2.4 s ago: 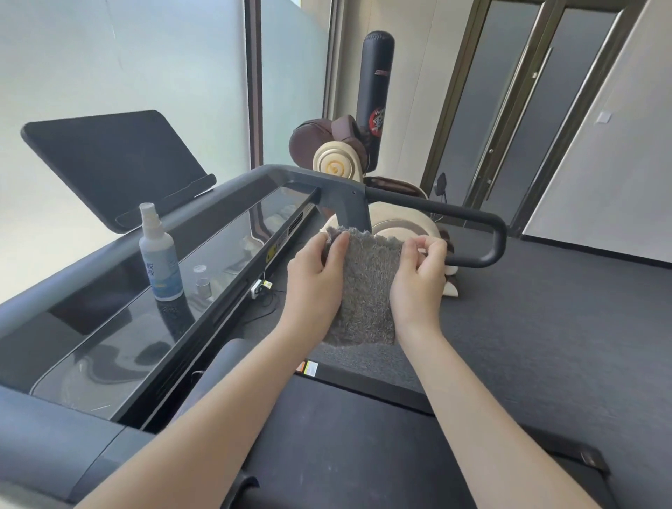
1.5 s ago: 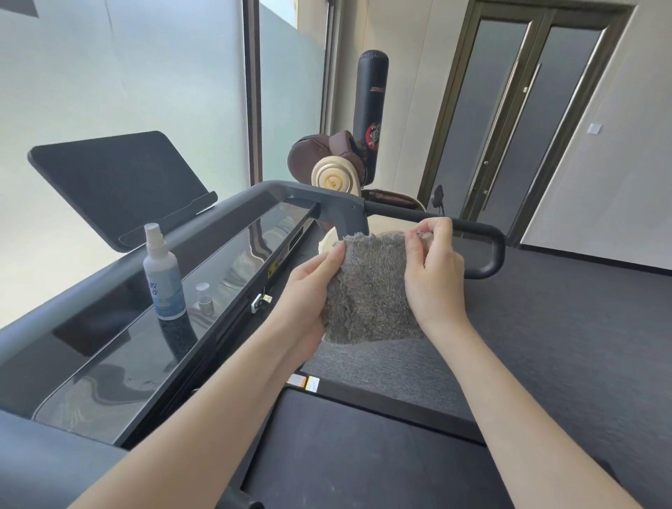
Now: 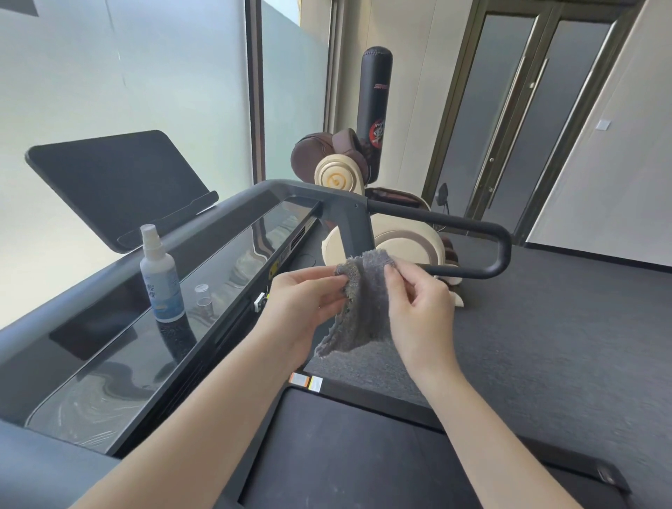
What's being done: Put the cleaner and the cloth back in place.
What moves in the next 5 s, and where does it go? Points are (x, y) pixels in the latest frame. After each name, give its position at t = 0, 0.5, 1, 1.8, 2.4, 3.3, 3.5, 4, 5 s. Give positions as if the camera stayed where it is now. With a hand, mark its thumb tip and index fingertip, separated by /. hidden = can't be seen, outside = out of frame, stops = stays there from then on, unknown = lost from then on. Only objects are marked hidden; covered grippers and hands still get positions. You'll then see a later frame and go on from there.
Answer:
gray fluffy cloth: (363, 301) (363, 315) (367, 333) (378, 327) (368, 335) (383, 287) (399, 265) (418, 250) (375, 259)
left hand: (345, 284)/(353, 276) (353, 272)/(365, 270) (360, 286)/(369, 285) (359, 288)/(366, 290) (370, 275)/(374, 277) (337, 262)/(356, 266) (353, 257)/(364, 272) (403, 284)/(419, 299) (327, 230)/(382, 249)
right hand: (387, 265)/(366, 272) (363, 279)/(358, 255) (372, 284)/(360, 290) (408, 266)/(398, 275) (381, 311)/(357, 264) (406, 237)/(419, 262) (411, 208)/(423, 230) (429, 185)/(444, 219) (382, 185)/(391, 214)

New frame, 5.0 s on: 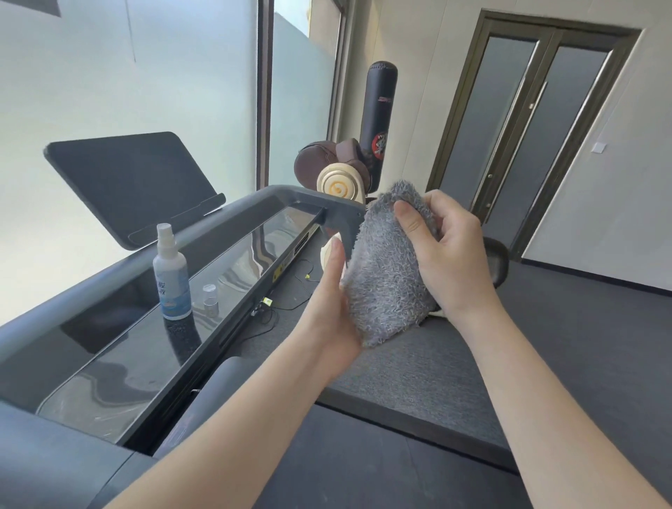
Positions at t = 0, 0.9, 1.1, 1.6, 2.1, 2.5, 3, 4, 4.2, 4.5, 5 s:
gray fluffy cloth: (385, 268) (129, 329) (125, 349) (142, 358) (145, 359) (153, 369) stops
clear spray bottle cap: (210, 293) (210, 293) (210, 293) (210, 293) (210, 293) (210, 293) (215, 275) (160, 228) (161, 231) stops
left hand: (340, 237)/(391, 258) (53, 292)/(66, 312) (71, 338)/(55, 339) (101, 359)/(79, 360) (166, 376)/(123, 366) (150, 310)/(128, 297) (188, 280)/(180, 264) stops
right hand: (397, 199)/(404, 226) (134, 256)/(151, 254) (111, 287)/(139, 291) (158, 327)/(140, 302) (170, 343)/(158, 326) (217, 287)/(207, 277) (210, 276)/(208, 266) (152, 231)/(157, 226) (155, 229)/(155, 224) (155, 233)/(156, 224) (148, 242)/(157, 206)

